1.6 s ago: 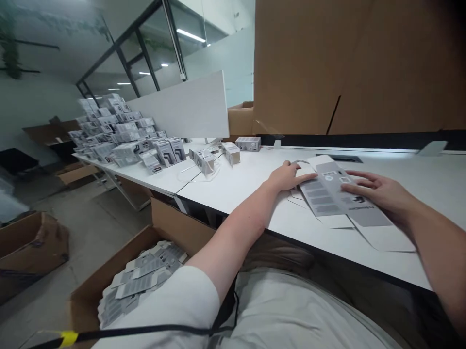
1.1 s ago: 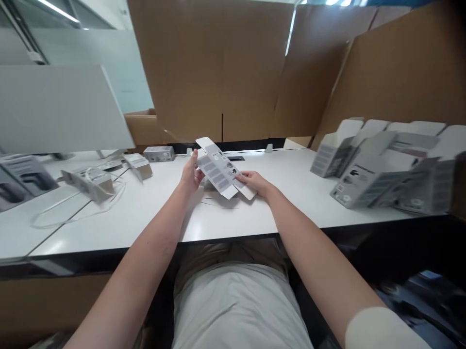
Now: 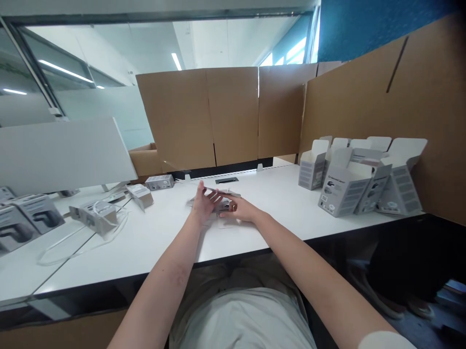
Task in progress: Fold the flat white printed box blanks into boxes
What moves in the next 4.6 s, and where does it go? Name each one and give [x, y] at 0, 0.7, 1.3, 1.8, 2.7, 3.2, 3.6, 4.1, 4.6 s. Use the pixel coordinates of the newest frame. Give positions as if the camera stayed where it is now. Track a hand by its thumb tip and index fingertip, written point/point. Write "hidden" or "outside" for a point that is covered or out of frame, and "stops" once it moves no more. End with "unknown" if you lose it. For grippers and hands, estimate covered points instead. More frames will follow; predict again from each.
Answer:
white printed box blank: [216, 197] [217, 190] [209, 188] [207, 187] [235, 198] [233, 201] [232, 203] [226, 194] [222, 188]
right hand: [218, 217]/[218, 195] [229, 201]/[229, 190] [222, 218]/[220, 198] [224, 203]/[224, 193] [239, 185]/[241, 189] [238, 188]/[240, 190] [234, 194]/[236, 193] [240, 185]/[239, 185] [234, 193]/[232, 190]

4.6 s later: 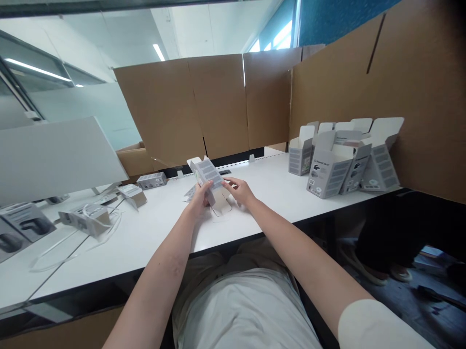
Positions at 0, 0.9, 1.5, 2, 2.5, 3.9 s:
white printed box blank: [210, 179] [212, 182] [210, 180] [200, 180] [212, 184] [199, 174]
right hand: [221, 183]/[220, 180] [227, 177]/[231, 189] [226, 191]/[222, 187] [218, 188]/[222, 185] [216, 202]/[228, 193] [220, 189]/[224, 179]

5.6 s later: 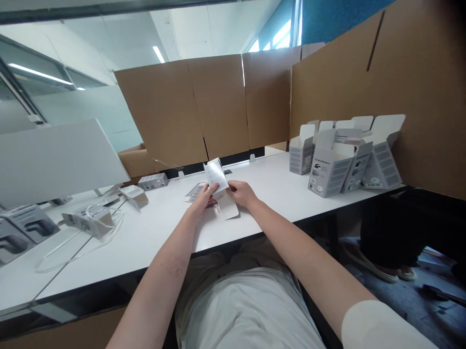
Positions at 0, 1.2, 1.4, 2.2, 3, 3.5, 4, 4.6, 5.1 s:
white printed box blank: [218, 182] [192, 170] [192, 171] [198, 176] [198, 177] [198, 180] stops
left hand: [218, 182]/[217, 187] [200, 174]/[203, 175] [203, 176]/[206, 175] [205, 176]/[211, 179] [206, 175]/[212, 179] [198, 173]/[205, 178] [214, 179]/[217, 182] [215, 180]/[216, 182] [219, 183]/[215, 183]
right hand: [223, 188]/[232, 193] [224, 187]/[230, 195] [226, 186]/[233, 193] [219, 190]/[230, 196] [226, 179]/[232, 194] [218, 195]/[220, 174] stops

